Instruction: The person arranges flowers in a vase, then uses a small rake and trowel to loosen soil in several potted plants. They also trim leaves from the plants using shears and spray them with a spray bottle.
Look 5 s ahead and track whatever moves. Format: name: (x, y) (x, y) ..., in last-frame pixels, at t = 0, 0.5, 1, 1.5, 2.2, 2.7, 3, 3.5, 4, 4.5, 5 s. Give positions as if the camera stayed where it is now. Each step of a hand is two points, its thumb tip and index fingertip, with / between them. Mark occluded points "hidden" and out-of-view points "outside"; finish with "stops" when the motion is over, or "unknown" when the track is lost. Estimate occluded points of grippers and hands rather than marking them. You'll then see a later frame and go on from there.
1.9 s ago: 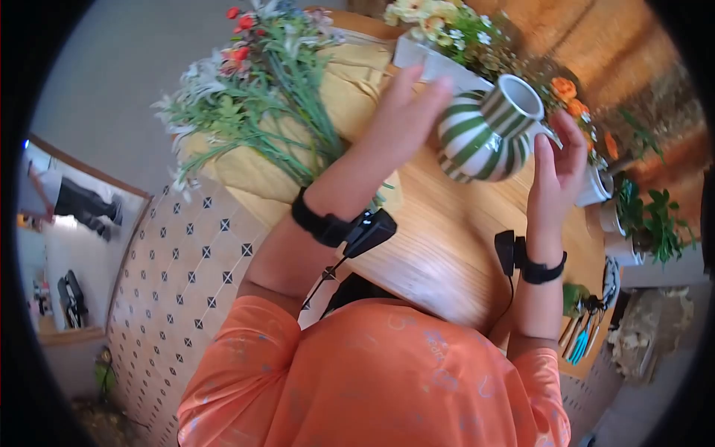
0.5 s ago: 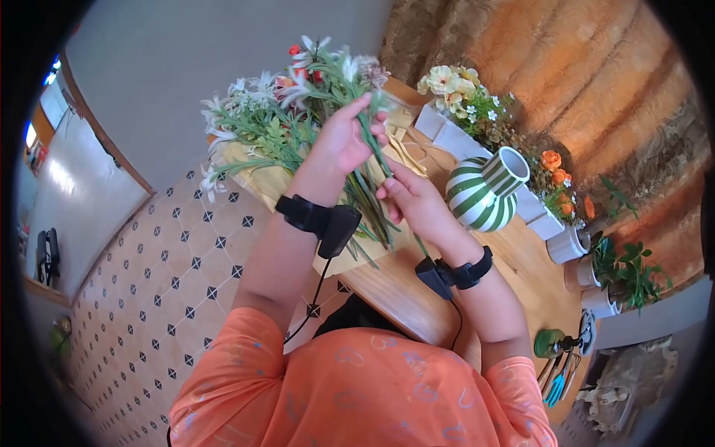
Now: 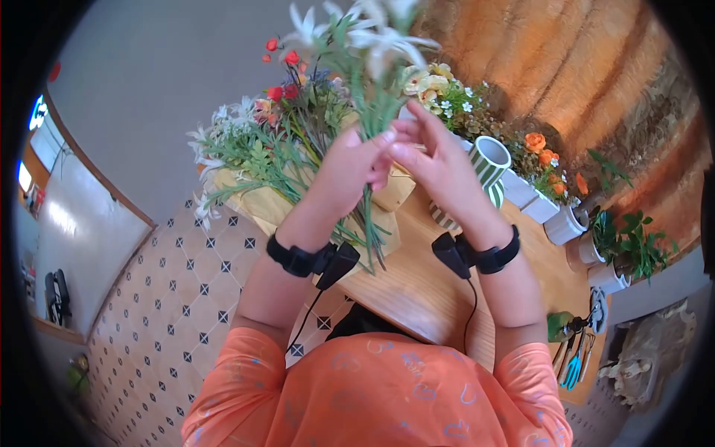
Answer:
white lily stem: (374, 101) (425, 111) (555, 85) (602, 81) (529, 112) (515, 106) stops
red and peach poppy branch: (299, 106) (299, 106) (299, 106) (299, 106) (299, 106) (299, 106) (299, 106) (339, 149) (318, 125) (421, 33) (524, 69)
left hand: (392, 135)/(399, 132) (375, 135)/(398, 141) (397, 145)/(391, 141) (544, 137)/(538, 133) (500, 159)/(500, 141) (441, 168)/(431, 139) (336, 173)/(326, 159) (316, 192)/(310, 177) (323, 179)/(311, 161) (495, 48)/(503, 51) (528, 84)/(526, 88)
right hand: (391, 146)/(403, 114) (410, 131)/(397, 129) (537, 83)/(522, 79) (605, 48)/(603, 40) (524, 112)/(528, 111) (525, 189)/(551, 181) (391, 191)/(389, 184) (352, 213)/(358, 208) (351, 198)/(349, 191) (465, 154)/(470, 146) (483, 134)/(484, 130)

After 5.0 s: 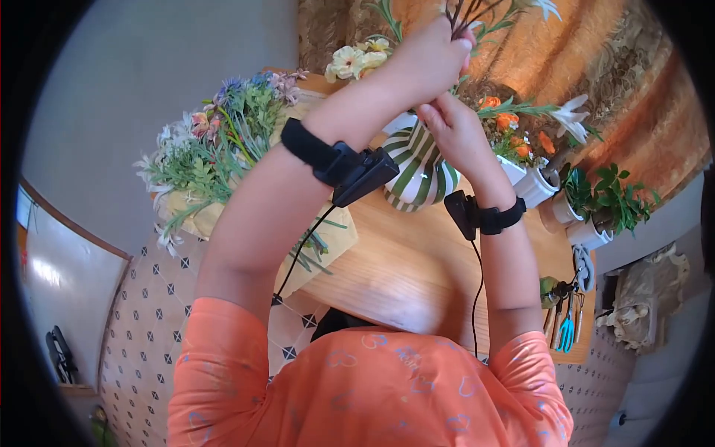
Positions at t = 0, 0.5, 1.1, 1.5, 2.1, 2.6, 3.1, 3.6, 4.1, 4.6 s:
red and peach poppy branch: (460, 28) (440, 64) (376, 41) stops
leafy blue flower stem: (263, 117) (263, 117) (263, 117) (250, 137) (251, 127) (208, 115) (488, 22) (517, 57) (558, 89) (558, 89)
left hand: (467, 44)/(466, 50) (426, 106)/(406, 99) (265, 195)/(259, 211) (268, 198)/(267, 196) (255, 122)/(262, 128) (237, 145)/(257, 126) outside (466, 110)/(471, 101) (444, 160)/(446, 138) (279, 188)/(281, 181)
right hand: (423, 108)/(424, 103) (424, 115)/(432, 109) (290, 189)/(295, 179) (284, 179)/(289, 173) (290, 189)/(287, 173) (301, 213)/(299, 206) (462, 86)/(464, 73) (466, 128)/(475, 118) (477, 122)/(482, 131) (291, 199)/(295, 192)

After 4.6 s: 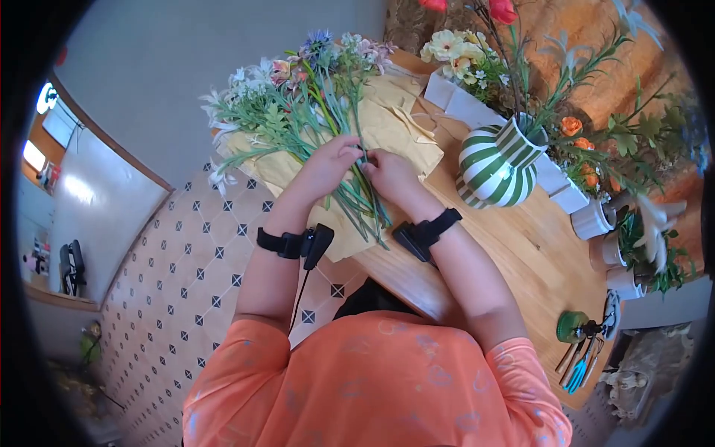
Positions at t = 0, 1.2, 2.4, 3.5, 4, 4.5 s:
white daisy stem: (353, 101) (582, 32) (606, 70) (612, 94) stops
spiky purple flower stem: (332, 101) (332, 101) (332, 101) (300, 53) outside (563, 50)
left hand: (359, 151)/(361, 144) (587, 28)/(602, 15) (442, 129)/(441, 114) (378, 125)/(382, 115) (609, 85)/(624, 51) (545, 94)/(543, 84)
right hand: (365, 165)/(371, 159) (554, 100)/(560, 89) (547, 122)/(561, 126) (398, 185)/(396, 173) (553, 142)/(554, 127) (543, 146)/(539, 130)

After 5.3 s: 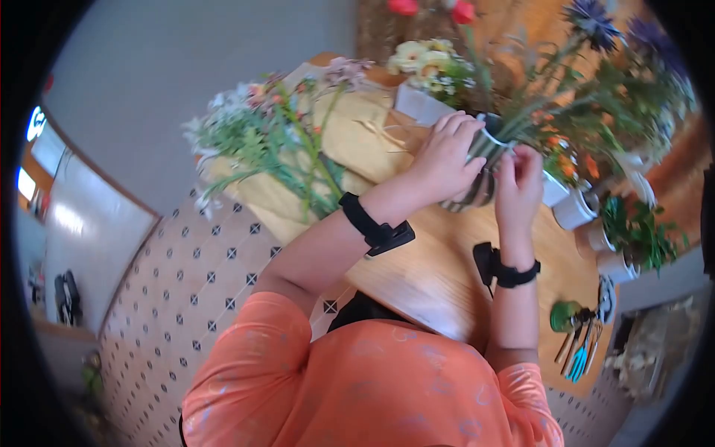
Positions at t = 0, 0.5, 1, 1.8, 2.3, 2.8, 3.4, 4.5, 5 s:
dusky pink orchid stem: (333, 103) (333, 103) (319, 58) (548, 34) (523, 35) (499, 39) (495, 22) stops
coral poppy branch: (307, 129) (307, 129) (307, 129) (307, 129) (307, 129) (307, 129) (307, 129) (305, 85) (291, 93)
left hand: (478, 157)/(481, 125) (313, 160)/(312, 169) (341, 175)/(348, 175) (515, 84)/(512, 81) (485, 119)/(491, 108) (471, 141)/(490, 117) (326, 171)/(323, 156) (319, 100)/(321, 91) (317, 103)/(313, 100)
right hand: (504, 157)/(509, 152) (380, 182)/(380, 177) (337, 152)/(337, 129) unknown

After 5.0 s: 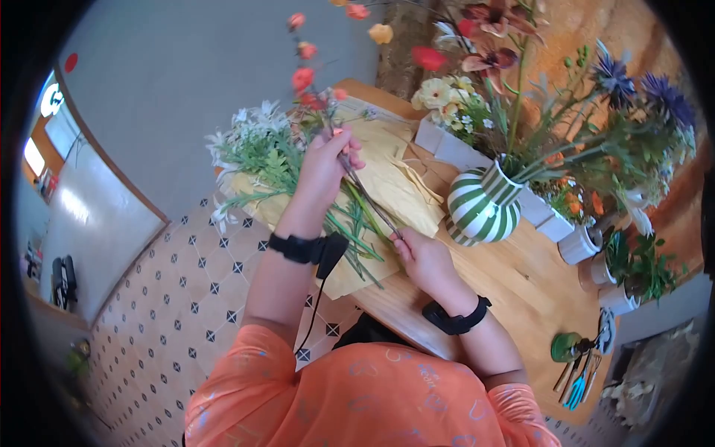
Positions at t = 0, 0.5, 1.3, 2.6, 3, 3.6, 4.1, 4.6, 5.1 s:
coral poppy branch: (326, 123) (455, 2) (574, 97) (557, 119) (575, 121) stops
pink orchid with thick stem: (318, 134) (318, 134) (318, 134) (318, 134) (318, 134) (326, 128) (287, 110) (265, 64) (533, 15)
left hand: (349, 134)/(345, 131) (576, 59)/(573, 45) (592, 78)/(592, 78) (506, 183)/(504, 170) (456, 208)/(447, 178) (327, 194)/(327, 187) (333, 178)/(345, 166) (400, 201)/(393, 189) (632, 131)/(620, 116)
right hand: (395, 242)/(398, 236) (522, 142)/(519, 130) (530, 156)/(519, 139) (494, 202)/(506, 182) (457, 221)/(464, 206) (374, 214)/(376, 205) (380, 242)/(381, 225) (423, 261)/(422, 246) (535, 181)/(538, 170)

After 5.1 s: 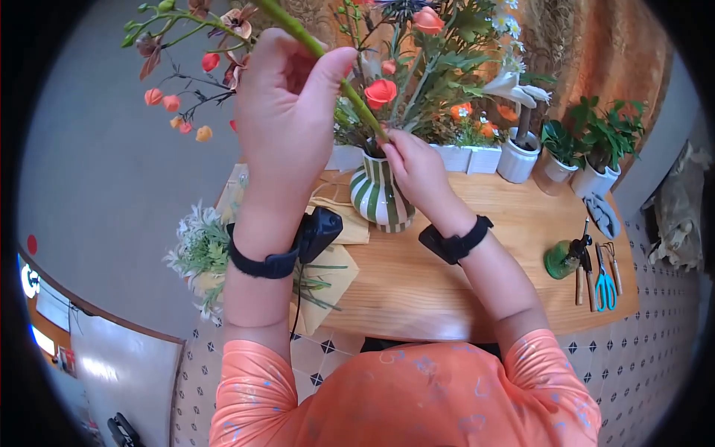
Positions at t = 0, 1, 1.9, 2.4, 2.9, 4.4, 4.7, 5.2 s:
green and white striped vase: (382, 192) (382, 192) (399, 190) (401, 188) (403, 189) (337, 177) (338, 175) (332, 172)
pink orchid with thick stem: (285, 22) (396, 40) (411, 71) (407, 79) (418, 77) (326, 78) stops
left hand: (349, 52)/(328, 55) (392, 109)/(373, 110) (390, 172)/(380, 153) (387, 172)/(376, 148) (389, 176)/(384, 154) (341, 154)/(318, 148) (342, 152)/(325, 147) (331, 153)/(324, 144)
right hand: (386, 148)/(384, 136) (375, 139)/(384, 137) (364, 124)/(390, 128) (381, 93)/(401, 106) (393, 91)/(409, 105) (333, 183)/(341, 140) (335, 180)/(346, 139) (375, 218)/(378, 189)

